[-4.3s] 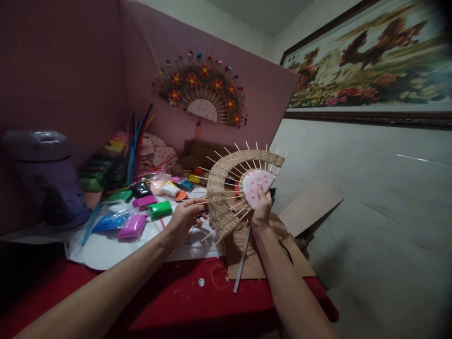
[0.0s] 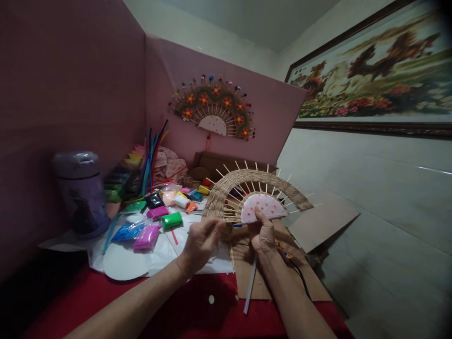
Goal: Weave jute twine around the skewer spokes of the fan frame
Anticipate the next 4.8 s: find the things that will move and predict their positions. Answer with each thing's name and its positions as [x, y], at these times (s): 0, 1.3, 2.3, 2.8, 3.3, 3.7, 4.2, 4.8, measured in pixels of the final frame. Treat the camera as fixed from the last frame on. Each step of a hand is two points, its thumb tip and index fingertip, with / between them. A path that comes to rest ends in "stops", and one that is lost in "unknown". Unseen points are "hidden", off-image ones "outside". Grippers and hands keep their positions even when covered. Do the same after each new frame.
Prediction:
woven jute fan frame: [252, 194] [224, 201] stops
floral hot glue gun: [281, 250] hidden [268, 233] [260, 209] [212, 206] [208, 206] stops
left hand: [223, 223]/[223, 231] [187, 206]/[190, 206] [194, 204]/[190, 202] [193, 208]/[192, 201] [194, 209]/[194, 209] stops
right hand: [253, 208]/[258, 204] [235, 200]/[238, 202] [271, 244]/[267, 232] [258, 221]/[253, 221] [206, 212]/[210, 228] [205, 210]/[206, 226] [203, 209]/[203, 222] [206, 207]/[206, 220]

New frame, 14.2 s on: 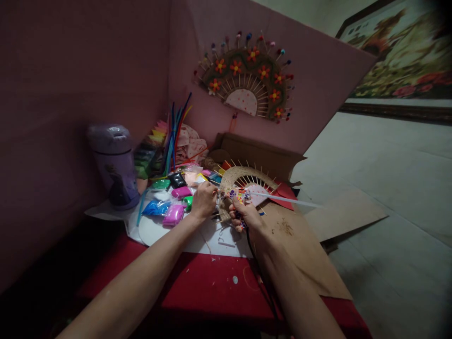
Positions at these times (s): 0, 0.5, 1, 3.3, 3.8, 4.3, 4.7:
floral hot glue gun: [239, 197] [239, 197] [239, 197] hidden [251, 196] [238, 198] [238, 199]
left hand: [216, 190]/[219, 193] [216, 190]/[219, 193] [216, 190]/[219, 193] [297, 220]/[303, 226] [207, 180]/[209, 183] [215, 193]/[215, 192] [216, 192]/[214, 193]

